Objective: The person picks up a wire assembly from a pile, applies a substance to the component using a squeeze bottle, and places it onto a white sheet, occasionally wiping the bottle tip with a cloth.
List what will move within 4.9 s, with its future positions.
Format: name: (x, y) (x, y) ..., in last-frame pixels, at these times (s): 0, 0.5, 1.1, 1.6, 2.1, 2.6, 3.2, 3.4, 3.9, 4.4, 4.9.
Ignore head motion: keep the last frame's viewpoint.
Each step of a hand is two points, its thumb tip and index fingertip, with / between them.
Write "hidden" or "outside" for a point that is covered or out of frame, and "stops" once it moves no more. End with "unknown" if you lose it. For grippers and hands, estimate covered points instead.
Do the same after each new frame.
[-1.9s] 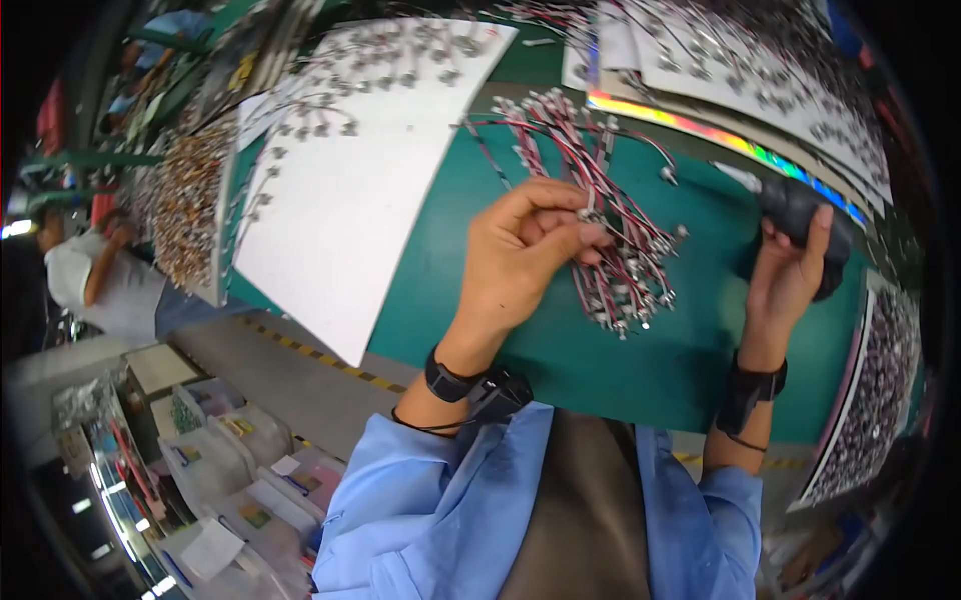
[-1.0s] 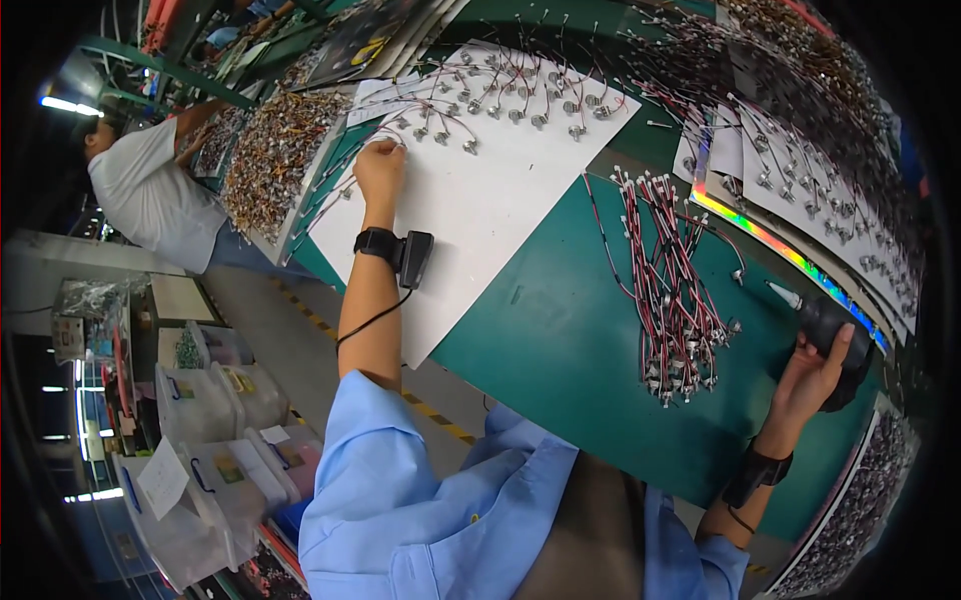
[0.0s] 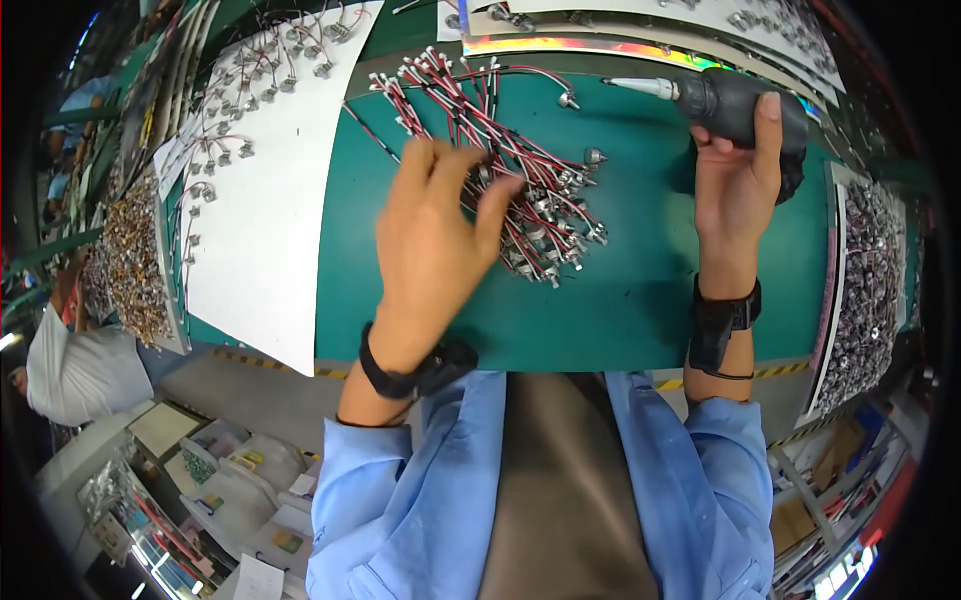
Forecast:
black squeeze bottle: (731, 108) (762, 111) (720, 149) (702, 182) (690, 197) (689, 200) (694, 201) (696, 199) (705, 145) (738, 120) (757, 127)
red, white and black wire assembly: (544, 76) (541, 57) (460, 127) (497, 136) (499, 137) (497, 134) (493, 134) (494, 133) (455, 125) (178, 222) (200, 216)
left hand: (511, 180)/(479, 164) (555, 83)/(529, 76) (474, 170)/(471, 134) (504, 175)/(500, 149) (508, 179)/(501, 151) (502, 176)/(498, 150) (504, 179)/(497, 151) (505, 177)/(498, 150) (479, 168)/(471, 143) (194, 226)/(188, 231) (252, 208)/(242, 204)
right hand: (775, 107)/(754, 99) (808, 121)/(784, 102) (780, 169)/(746, 97) (731, 226)/(733, 111) (691, 255)/(732, 124) (669, 283)/(729, 132) (665, 275)/(732, 130) (666, 271)/(736, 132) (712, 157)/(732, 105) (760, 123)/(751, 102) (778, 119)/(768, 102)

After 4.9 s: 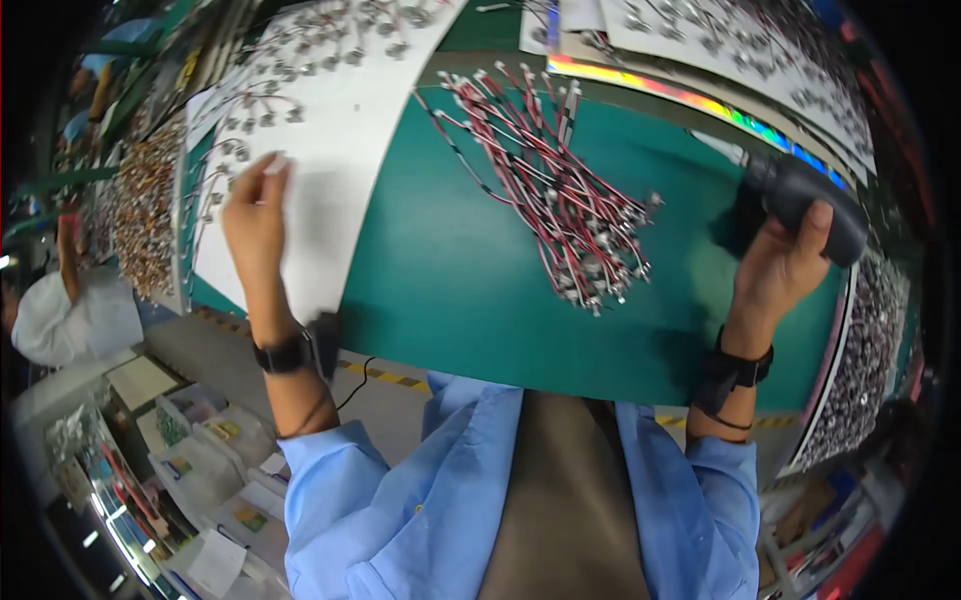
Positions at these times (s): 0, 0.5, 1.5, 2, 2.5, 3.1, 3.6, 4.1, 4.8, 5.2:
black squeeze bottle: (803, 202) (806, 194) (783, 195) (780, 218) (743, 251) (732, 257) (734, 257) (741, 256) (767, 206) (775, 202)
red, white and black wire assembly: hidden hidden (532, 141) (508, 146) (552, 166) (560, 172) (561, 172) (559, 171) (552, 162) (544, 164)
left hand: (289, 179)/(278, 173) (626, 229)/(611, 205) (488, 154)/(494, 124) (503, 180)/(499, 152) (548, 203)/(544, 180) (551, 208)/(551, 183) (550, 210)/(550, 185) (547, 208)/(548, 185) (545, 203)/(544, 174) (530, 208)/(532, 178)
right hand: (824, 201)/(816, 181) (840, 207)/(820, 196) (827, 214)/(810, 179) (823, 250)/(804, 180) (749, 310)/(778, 191) (727, 315)/(774, 199) (722, 313)/(776, 203) (734, 312)/(783, 200) (778, 226)/(788, 175) (807, 216)/(797, 184)

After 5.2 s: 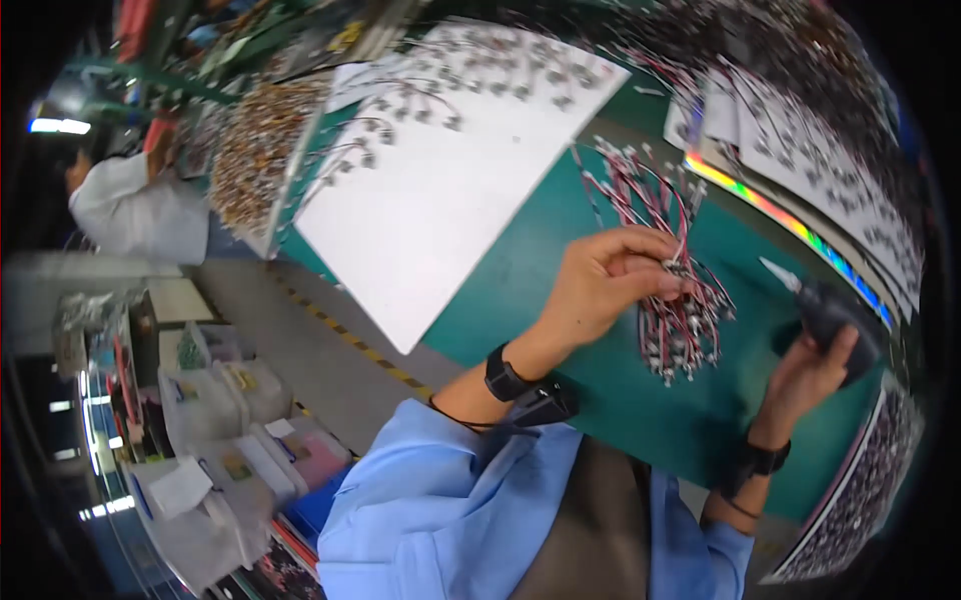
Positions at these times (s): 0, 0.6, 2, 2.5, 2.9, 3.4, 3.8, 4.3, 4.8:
black squeeze bottle: (829, 319) (831, 312) (850, 319) (853, 317) (848, 318) (824, 336) (820, 341) stops
red, white and black wire assembly: (682, 244) (342, 141) (374, 151) stops
red, white and black wire assembly: hidden hidden (650, 347) (642, 283) (627, 83) (701, 214) (706, 222) stops
left hand: (655, 275)/(663, 251) (369, 153)/(357, 155) (671, 374)/(657, 339) (640, 299)/(641, 286) (640, 160)/(643, 125) (688, 269)/(696, 250) (691, 274)/(699, 259) stops
right hand: (850, 334)/(849, 307) (856, 324)/(852, 303) (879, 341)/(870, 316) (878, 338)/(870, 319) (871, 332)/(862, 314) (838, 362)/(849, 305) (831, 373)/(847, 308) unknown

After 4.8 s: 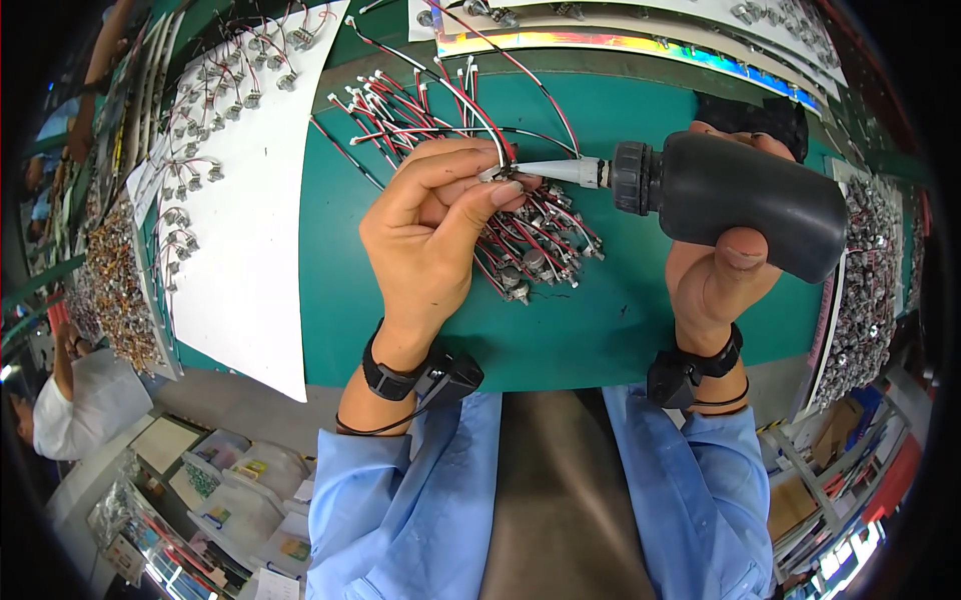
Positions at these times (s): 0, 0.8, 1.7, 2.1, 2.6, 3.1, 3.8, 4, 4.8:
black squeeze bottle: (730, 195) (735, 196) (745, 114) (746, 113) (737, 110) (732, 108) (731, 108) (728, 102) (773, 121)
red, white and black wire assembly: (475, 111) (477, 114) (456, 122) (143, 353) (170, 311) (178, 331) (173, 319) stops
left hand: (494, 190)/(489, 159) (495, 193)/(487, 156) (464, 194)/(450, 158) (172, 355)/(164, 347) (188, 302)/(189, 308) (193, 320)/(195, 328) (178, 309)/(187, 317) (171, 323)/(181, 326) (589, 173)/(560, 153)
right hand: (754, 258)/(757, 124) (754, 252)/(757, 125) (789, 125)/(771, 102) (793, 122)/(764, 103) (782, 110)/(752, 94) (779, 107)/(749, 94) (777, 109)/(749, 91) (779, 110)/(753, 91) (820, 132)/(796, 123)

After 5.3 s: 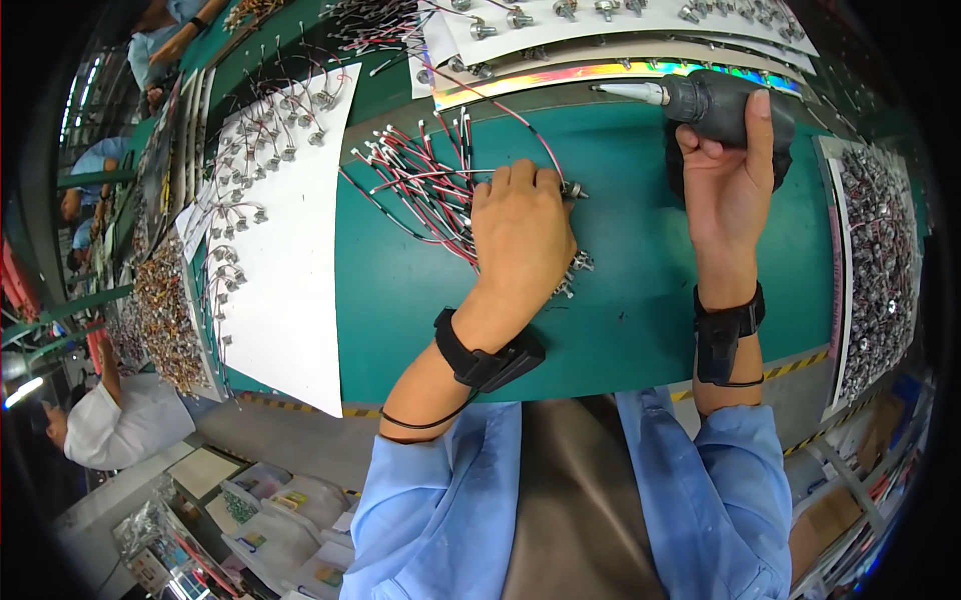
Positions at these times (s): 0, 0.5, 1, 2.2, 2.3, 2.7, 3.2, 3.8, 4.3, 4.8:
black squeeze bottle: (721, 108) (702, 158) (685, 183) (678, 185) (681, 184) (677, 184) (679, 182) (708, 169) (681, 201) (674, 202)
red, white and black wire assembly: (518, 120) (461, 136) (475, 145) (475, 144) (475, 144) (474, 144) (476, 143) (471, 141) (477, 144) (477, 145)
left hand: (565, 200)/(548, 184) (487, 197)/(480, 173) (494, 205)/(488, 180) stops
right hand: (767, 103)/(743, 105) (756, 176)/(724, 101) (713, 219)/(712, 111) (677, 241)/(712, 119) (685, 239)/(713, 117) (673, 236)/(709, 116) (679, 234)/(707, 115) (727, 200)/(729, 105) (674, 262)/(722, 125) (664, 270)/(711, 123)

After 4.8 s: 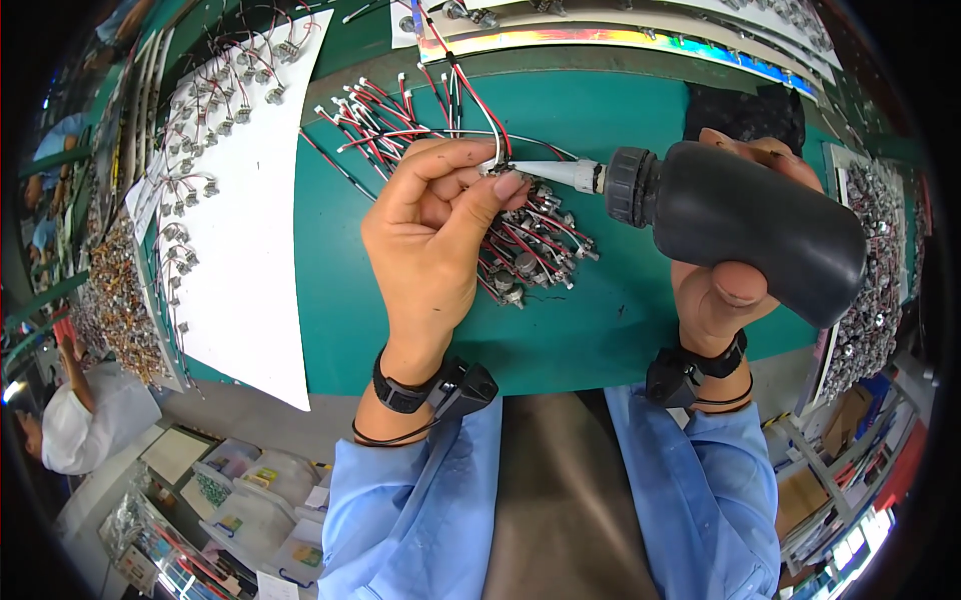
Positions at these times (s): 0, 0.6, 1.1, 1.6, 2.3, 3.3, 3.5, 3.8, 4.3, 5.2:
black squeeze bottle: (737, 216) (740, 215) (767, 114) (750, 96) (752, 100) (758, 102) (749, 97) (745, 96) (749, 99) (773, 112)
red, white and black wire assembly: (479, 105) (481, 105) (419, 109) (157, 389) (183, 322) (174, 330) (176, 324) (176, 322) (174, 326) (174, 342)
left hand: (497, 182)/(488, 154) (499, 183)/(488, 154) (480, 175)/(470, 143) (187, 386)/(177, 377) (198, 312)/(200, 319) (205, 312)/(199, 325) (200, 314)/(196, 325) (197, 314)/(198, 322) (198, 319)/(192, 327) (506, 294)/(468, 272)
right hand: (731, 305)/(775, 129) (721, 305)/(776, 127) (811, 124)/(785, 91) (801, 110)/(767, 100) (804, 112)/(769, 90) (805, 113)/(773, 99) (794, 106)/(760, 91) (793, 106)/(756, 92) (799, 107)/(765, 96) (832, 133)/(803, 107)

